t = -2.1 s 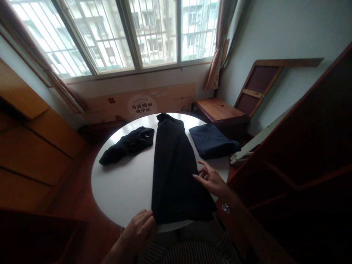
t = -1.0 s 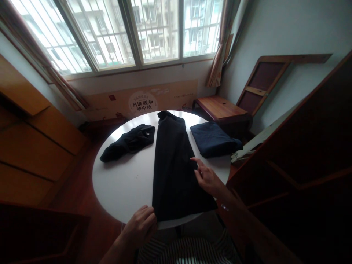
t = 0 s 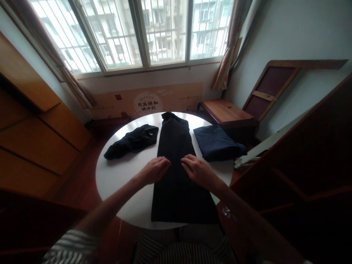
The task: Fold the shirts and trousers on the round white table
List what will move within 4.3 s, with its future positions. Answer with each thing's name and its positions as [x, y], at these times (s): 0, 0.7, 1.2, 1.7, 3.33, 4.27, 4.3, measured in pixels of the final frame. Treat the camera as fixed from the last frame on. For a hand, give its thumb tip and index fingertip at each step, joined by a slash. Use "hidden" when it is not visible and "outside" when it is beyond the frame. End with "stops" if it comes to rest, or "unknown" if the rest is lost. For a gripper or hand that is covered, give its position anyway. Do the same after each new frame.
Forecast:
black polo shirt with striped cuff: [178, 171] [178, 166] [178, 172] [178, 170] [180, 166] [165, 166] [165, 166]
left hand: [166, 167]/[169, 167] [181, 132]/[182, 128] [155, 176]/[166, 176] [156, 193]/[165, 193] [182, 139]/[176, 139] [149, 122]/[147, 122] [146, 121]/[144, 121]
right hand: [183, 165]/[180, 163] [175, 216]/[166, 186] [215, 217]/[198, 210] [215, 210]/[202, 208] [155, 203]/[156, 200] [168, 156]/[166, 151] [168, 156]/[166, 150]

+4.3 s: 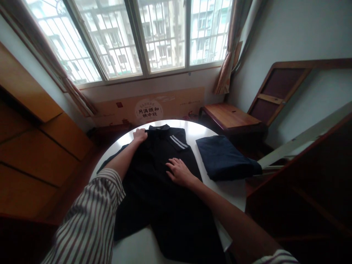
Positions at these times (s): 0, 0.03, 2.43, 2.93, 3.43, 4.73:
black polo shirt with striped cuff: [165, 183] [165, 183] [167, 187] [167, 187] [161, 183] [156, 177]
left hand: [147, 133]/[145, 132] [144, 131]/[142, 131] [134, 133]/[132, 133] [135, 134]/[133, 134] unknown
right hand: [167, 173]/[166, 165] [167, 173]/[166, 165] [177, 131]/[181, 130] [179, 129]/[181, 128] [200, 131]/[202, 127] [183, 140]/[182, 136]

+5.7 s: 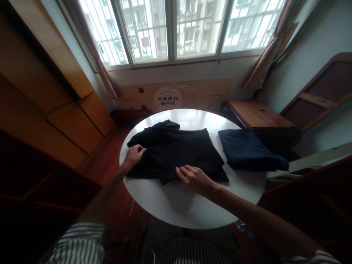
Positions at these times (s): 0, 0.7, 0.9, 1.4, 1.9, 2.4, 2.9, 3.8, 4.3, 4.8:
black polo shirt with striped cuff: [177, 155] [182, 160] [195, 163] [195, 157] [198, 156] [198, 159] [197, 159] [197, 159] [200, 156] [182, 156]
left hand: [146, 149]/[144, 152] [166, 139]/[165, 135] [202, 142]/[195, 133] [221, 174]/[219, 159] [202, 181]/[206, 175] [189, 138]/[188, 141] [183, 133]/[182, 133] [187, 132]/[186, 132] [194, 136]/[190, 137] [151, 148]/[155, 140]
right hand: [184, 176]/[176, 173] [179, 131]/[175, 136] [184, 124]/[181, 123] [198, 144]/[191, 139] [199, 132]/[201, 132] unknown

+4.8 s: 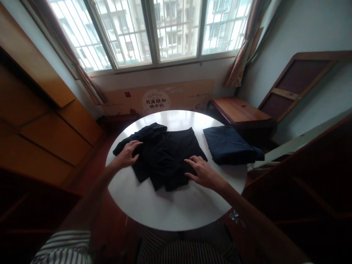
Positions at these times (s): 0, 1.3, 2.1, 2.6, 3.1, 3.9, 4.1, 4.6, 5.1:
black polo shirt with striped cuff: [169, 158] [165, 149] [169, 164] [175, 170] [176, 170] [179, 171] [179, 170] [176, 159] [174, 158]
crumpled black garment: [139, 136] [139, 136] [121, 144] [121, 147] [100, 128] [122, 139] stops
left hand: [138, 154]/[142, 145] [129, 116]/[130, 115] [118, 147]/[120, 141] [124, 143]/[114, 137] [99, 130]/[89, 125] [157, 138]/[153, 136] unknown
right hand: [187, 173]/[185, 160] [185, 93]/[185, 97] [193, 187]/[195, 192] [189, 144]/[192, 144] [196, 127]/[198, 125] [211, 123]/[210, 124] [213, 118]/[210, 116] [201, 126]/[202, 122] [220, 190]/[213, 194]

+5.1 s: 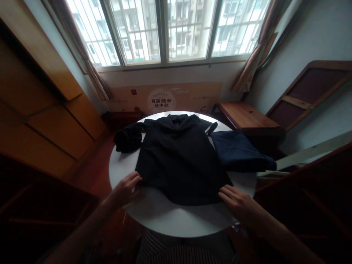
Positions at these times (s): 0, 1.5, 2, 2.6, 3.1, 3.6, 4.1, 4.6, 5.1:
black polo shirt with striped cuff: [179, 160] [180, 172] [178, 173] [177, 173] [180, 172] [181, 172] [178, 172] [175, 166] [177, 164]
left hand: [136, 187]/[144, 186] [161, 122]/[160, 122] [168, 122]/[169, 120] [145, 117]/[142, 117] [163, 123]/[164, 122] [162, 122]/[163, 119] [163, 123]/[165, 120] [157, 202]/[163, 191] [148, 195]/[154, 193]

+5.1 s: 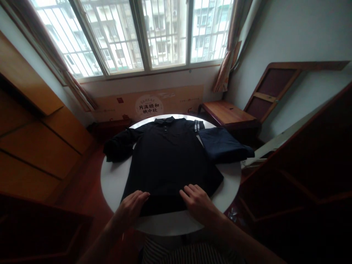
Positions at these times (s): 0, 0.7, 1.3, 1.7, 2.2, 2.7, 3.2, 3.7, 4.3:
black polo shirt with striped cuff: [171, 165] [172, 167] [171, 168] [171, 170] [172, 171] [170, 170] [170, 172] [169, 172] [167, 171]
left hand: [144, 200]/[151, 197] [122, 203]/[136, 192] [114, 223]/[117, 217] [116, 225]/[117, 226] [164, 156]/[165, 155] [170, 158]/[170, 150] stops
right hand: [186, 198]/[181, 195] [233, 188]/[227, 195] [247, 200]/[228, 182] unknown

